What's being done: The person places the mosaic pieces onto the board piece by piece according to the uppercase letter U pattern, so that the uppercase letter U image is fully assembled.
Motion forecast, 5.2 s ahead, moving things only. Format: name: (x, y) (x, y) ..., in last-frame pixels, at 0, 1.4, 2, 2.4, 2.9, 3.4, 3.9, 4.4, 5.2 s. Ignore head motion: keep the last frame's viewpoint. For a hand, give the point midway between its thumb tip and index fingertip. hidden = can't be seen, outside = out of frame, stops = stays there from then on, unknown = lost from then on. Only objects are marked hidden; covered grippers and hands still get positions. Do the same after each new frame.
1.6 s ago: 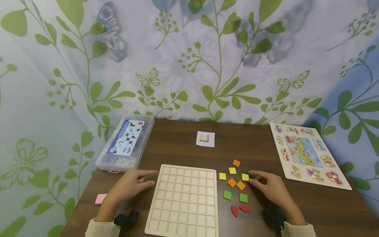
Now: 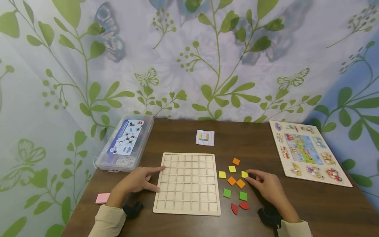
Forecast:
yellow square tile: (245, 174) (228, 165) (207, 159) (196, 158) (183, 161) (178, 159) stops
left hand: (165, 179) (166, 176) (168, 174) (168, 174) (169, 173) stops
right hand: (249, 176) (233, 167) (211, 161) (200, 160) (186, 163) (180, 160) stops

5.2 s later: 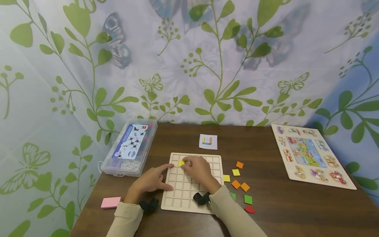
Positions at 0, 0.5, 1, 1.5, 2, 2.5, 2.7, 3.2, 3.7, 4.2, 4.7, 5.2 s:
yellow square tile: (236, 172) (236, 172) (236, 172) (236, 172) (236, 172) (236, 172) (236, 172) (234, 170) (236, 170) (233, 168) (222, 166) (213, 166)
right hand: (184, 164) (184, 164) (209, 161) (235, 171) (241, 173) (241, 173) (241, 173) (240, 172) (241, 172) (238, 170) (227, 169) (217, 168)

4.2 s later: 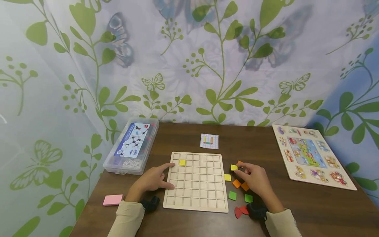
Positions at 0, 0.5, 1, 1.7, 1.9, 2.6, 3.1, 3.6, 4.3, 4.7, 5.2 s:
yellow square tile: (234, 167) (223, 165) (215, 165) (200, 166) (195, 167) (185, 170) (181, 170) stops
right hand: (239, 169) (228, 168) (218, 168) (204, 168) (199, 168) (188, 171) (185, 171) stops

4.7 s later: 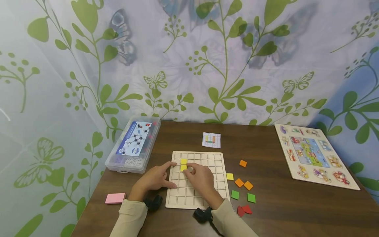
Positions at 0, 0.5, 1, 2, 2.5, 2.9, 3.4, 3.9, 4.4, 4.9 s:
right hand: (187, 169) (187, 169) (187, 170) (218, 164) (241, 172) (236, 177) stops

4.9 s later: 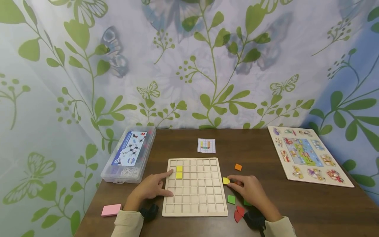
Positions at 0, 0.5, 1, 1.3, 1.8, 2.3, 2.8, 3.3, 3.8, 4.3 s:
yellow square tile: (226, 180) (225, 180) (223, 178) (220, 178) (210, 180) (196, 182) (189, 183) (183, 182) (179, 182) (178, 182)
right hand: (230, 183) (230, 182) (227, 181) (224, 180) (214, 183) (200, 184) (192, 185) (186, 184) (182, 184) (182, 183)

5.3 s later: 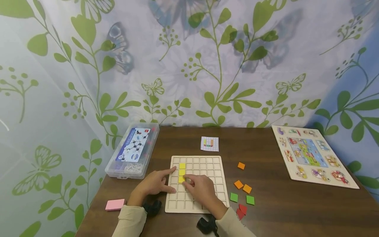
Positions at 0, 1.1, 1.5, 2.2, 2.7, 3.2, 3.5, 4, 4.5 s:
right hand: (185, 181) (188, 188) (193, 191) (223, 198) (241, 203) (246, 212) stops

